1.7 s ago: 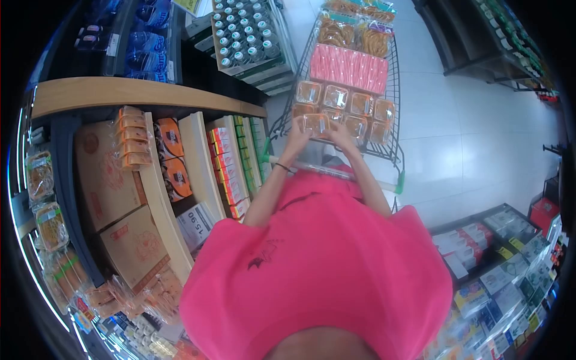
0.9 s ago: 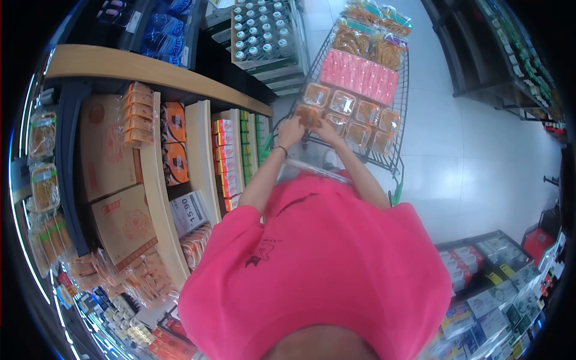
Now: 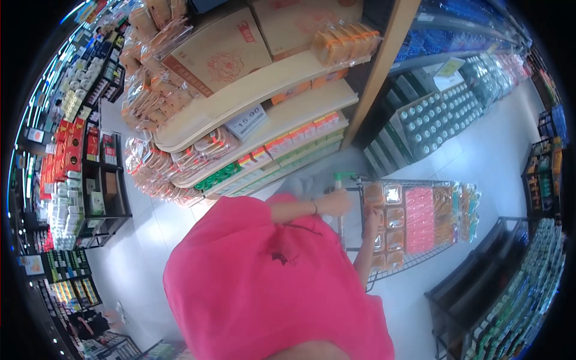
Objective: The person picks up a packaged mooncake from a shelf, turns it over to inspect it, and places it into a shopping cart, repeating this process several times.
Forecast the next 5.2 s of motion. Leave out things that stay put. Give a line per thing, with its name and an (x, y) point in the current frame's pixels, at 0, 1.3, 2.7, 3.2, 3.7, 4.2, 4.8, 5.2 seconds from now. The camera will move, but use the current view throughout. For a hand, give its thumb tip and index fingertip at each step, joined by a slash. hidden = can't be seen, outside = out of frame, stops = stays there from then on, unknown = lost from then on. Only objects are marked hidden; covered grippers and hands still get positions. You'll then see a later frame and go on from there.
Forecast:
clear-wrapped mooncake: (326, 49) (326, 48) (331, 64) (352, 87) (344, 91) (374, 120) (408, 212) (380, 225)
left hand: (344, 210)/(345, 208) (311, 47)/(308, 37) (298, 73)/(295, 53) (321, 98)/(316, 60) (313, 105)/(307, 67) (353, 124)/(349, 94) (400, 209)/(409, 198) (379, 228)/(384, 221)
right hand: (368, 207)/(366, 205) (326, 79)/(339, 58) (333, 92)/(355, 65) (358, 119)/(385, 89) (353, 127)/(380, 94) (378, 157)/(404, 129) (403, 232)/(417, 228) (377, 232)/(383, 230)

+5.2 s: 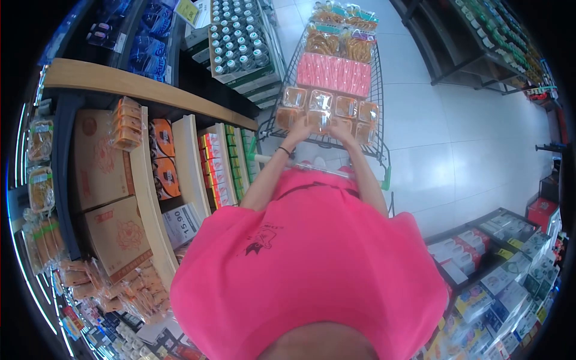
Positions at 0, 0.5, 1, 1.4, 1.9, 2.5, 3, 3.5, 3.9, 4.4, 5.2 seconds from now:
clear-wrapped mooncake: (126, 139) (126, 139) (126, 139) (126, 139) (126, 139) (126, 139) (126, 141) (130, 136) (136, 134) (136, 142) (148, 152)
left hand: (316, 127)/(313, 118) (309, 129)/(308, 123) (312, 132)/(307, 128) (310, 132)/(306, 130) (289, 149)/(288, 143) (147, 163)/(155, 157) (122, 157)/(113, 157) (120, 152)/(113, 155) (123, 152)/(117, 154) (129, 161)/(124, 156) (134, 175)/(124, 169)
right hand: (324, 128)/(325, 120) (319, 134)/(324, 121) (317, 136)/(320, 126) (319, 134)/(320, 128) (323, 131)/(326, 131) (217, 109)/(219, 118) (143, 150)/(133, 135) (142, 148)/(130, 133) (145, 144)/(134, 129) (141, 153)/(126, 135) (149, 157)/(137, 131)

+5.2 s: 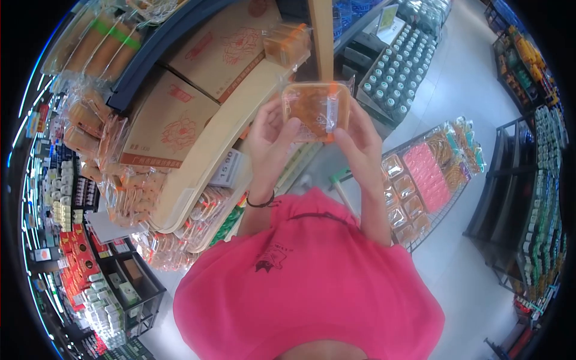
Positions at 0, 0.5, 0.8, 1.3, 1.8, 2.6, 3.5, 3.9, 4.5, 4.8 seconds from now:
clear-wrapped mooncake: (316, 112) (350, 141) (368, 186) (400, 220) stops
clear-wrapped mooncake: (281, 48) (281, 48) (281, 48) (281, 48) (281, 48) (281, 48) (281, 48) (283, 48) (283, 58) (277, 62)
left hand: (297, 120)/(286, 98) (346, 140)/(343, 129) (365, 185)/(365, 175) (405, 224)/(407, 215) (397, 220)/(398, 215) (380, 211)/(380, 208) (258, 67)/(259, 60) (269, 59)/(257, 46) (270, 63)/(260, 51) (257, 66)/(251, 54)
right hand: (335, 131)/(346, 95) (369, 156)/(375, 143) (377, 197)/(385, 193) (404, 224)/(407, 225) (405, 223)/(404, 227) (404, 225)/(403, 225) (317, 85)/(312, 88) (290, 76)/(299, 53) (289, 79)/(296, 55) (285, 83)/(295, 55)

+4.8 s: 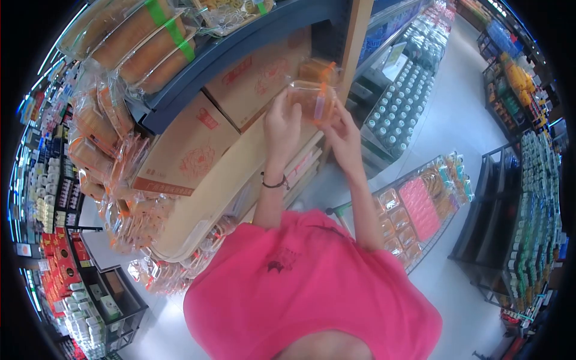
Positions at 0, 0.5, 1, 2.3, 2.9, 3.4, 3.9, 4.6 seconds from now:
clear-wrapped mooncake: (311, 102) (332, 135) (327, 172) (404, 242) (407, 268) (406, 268) (404, 264) (400, 265)
left hand: (299, 105)/(291, 90) (320, 157)/(297, 118) (318, 193)/(288, 152) (402, 237)/(407, 227) (406, 271)/(408, 265) (405, 273)/(405, 268) (391, 275)/(389, 272) (357, 240)/(359, 237)
right hand: (323, 127)/(334, 99) (350, 171)/(363, 128) (344, 198)/(348, 156) (404, 251)/(399, 252) (408, 269)/(408, 270) (403, 268)/(405, 267) (398, 267)/(407, 267) (406, 238)/(412, 236)

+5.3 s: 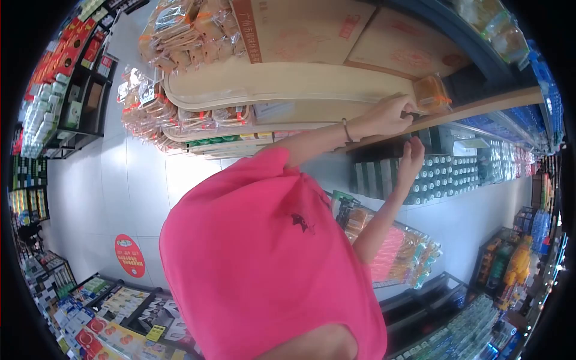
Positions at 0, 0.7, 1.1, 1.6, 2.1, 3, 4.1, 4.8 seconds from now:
clear-wrapped mooncake: (428, 95) (429, 95) (429, 98) (423, 105) (416, 125) (405, 187) (396, 247) (369, 252)
left hand: (410, 118)/(411, 107) (424, 101)/(420, 78) (420, 101)/(417, 82) (414, 107)/(414, 87) (404, 129)/(405, 103) (398, 195)/(414, 158) (404, 244)/(417, 227) (373, 252)/(379, 245)
right hand: (408, 143)/(414, 137) (415, 115)/(436, 111) (417, 120)/(435, 115) (417, 123)/(431, 119) (412, 142)/(426, 138) (401, 212)/(417, 198) (385, 274)/(408, 256) (361, 266)/(370, 262)

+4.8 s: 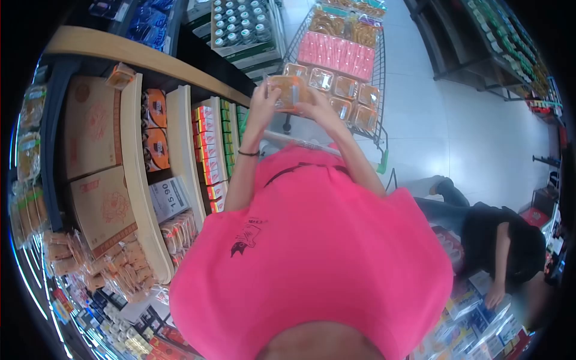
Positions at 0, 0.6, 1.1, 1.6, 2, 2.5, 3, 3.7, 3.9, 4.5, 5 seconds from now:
clear-wrapped mooncake: (285, 93) (321, 77) (296, 69) (293, 71) stops
clear-wrapped mooncake: (121, 76) (121, 76) (121, 76) (121, 76) (121, 76) (121, 76) (121, 76) (122, 77) (126, 74) (126, 79) (117, 99)
left hand: (278, 91)/(275, 82) (315, 73)/(310, 64) (289, 70)/(284, 60) (283, 78)/(283, 71) (272, 85)/(276, 80) (208, 123)/(216, 122) (125, 98)/(128, 92) (113, 89)/(102, 92) (116, 87)/(104, 91) (116, 93)/(110, 94) (109, 120)/(99, 118)
right hand: (297, 104)/(298, 89) (328, 81)/(327, 78) (301, 73)/(299, 68) (298, 78)/(298, 67) (303, 83)/(302, 77) (298, 84)/(295, 91) (168, 80)/(165, 81) (134, 84)/(128, 67) (136, 82)/(130, 66) (135, 90)/(125, 72) (118, 108)/(112, 85)

